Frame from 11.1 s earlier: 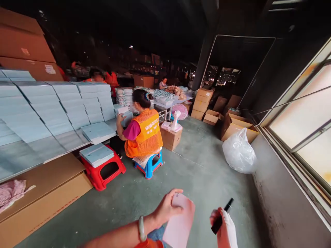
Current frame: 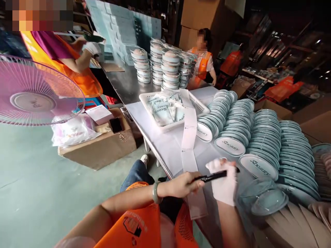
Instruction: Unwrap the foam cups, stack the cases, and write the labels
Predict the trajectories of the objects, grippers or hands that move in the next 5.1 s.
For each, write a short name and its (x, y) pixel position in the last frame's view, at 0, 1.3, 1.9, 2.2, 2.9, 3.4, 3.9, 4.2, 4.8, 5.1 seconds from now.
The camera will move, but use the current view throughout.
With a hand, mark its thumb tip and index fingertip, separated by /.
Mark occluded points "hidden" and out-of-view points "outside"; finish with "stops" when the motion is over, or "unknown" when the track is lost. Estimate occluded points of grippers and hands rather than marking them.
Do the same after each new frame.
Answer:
black marker pen: (216, 176) (173, 155) (173, 155) (173, 155) (173, 155) (173, 155) (173, 155) (182, 159) (189, 153) (176, 158)
white fabric glove: hidden hidden hidden hidden hidden hidden (159, 145) (171, 136) (175, 132) (175, 132)
left hand: (208, 184)/(203, 189) (182, 157)/(184, 161) (185, 160)/(185, 163) (178, 150)/(183, 146) (178, 142)/(180, 143) (177, 159)/(180, 156) (156, 137)/(157, 142) (166, 132)/(168, 134) (189, 159)/(190, 151) (196, 183)/(195, 191)
right hand: (233, 164)/(217, 166) (209, 178)/(188, 159) (219, 187)/(202, 159) (226, 175)/(202, 155) unknown

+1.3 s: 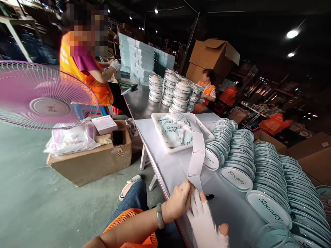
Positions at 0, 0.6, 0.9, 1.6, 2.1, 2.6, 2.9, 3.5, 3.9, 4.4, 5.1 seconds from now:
black marker pen: (208, 197) (208, 197) (208, 197) (208, 197) (208, 197) (208, 197) (198, 194) (219, 195) (229, 210) (223, 202) (219, 196)
white fabric glove: hidden hidden hidden hidden hidden (169, 171) (178, 161) (184, 157) stops
left hand: (191, 188)/(193, 193) (199, 193)/(195, 197) (191, 181)/(194, 175) (190, 170)/(190, 172) (189, 191)/(189, 186) (167, 162)/(165, 167) (173, 156)/(174, 157) (199, 191)/(198, 180) (213, 227)/(206, 236) (189, 215)/(190, 213) (195, 213)/(192, 189)
right hand: (222, 219)/(197, 191) (238, 234)/(214, 194) (244, 219)/(215, 190) unknown

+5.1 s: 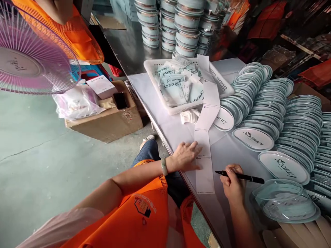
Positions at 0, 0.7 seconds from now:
black marker pen: (240, 176) (226, 165)
right hand: (227, 167)/(229, 171) (212, 161)/(215, 166)

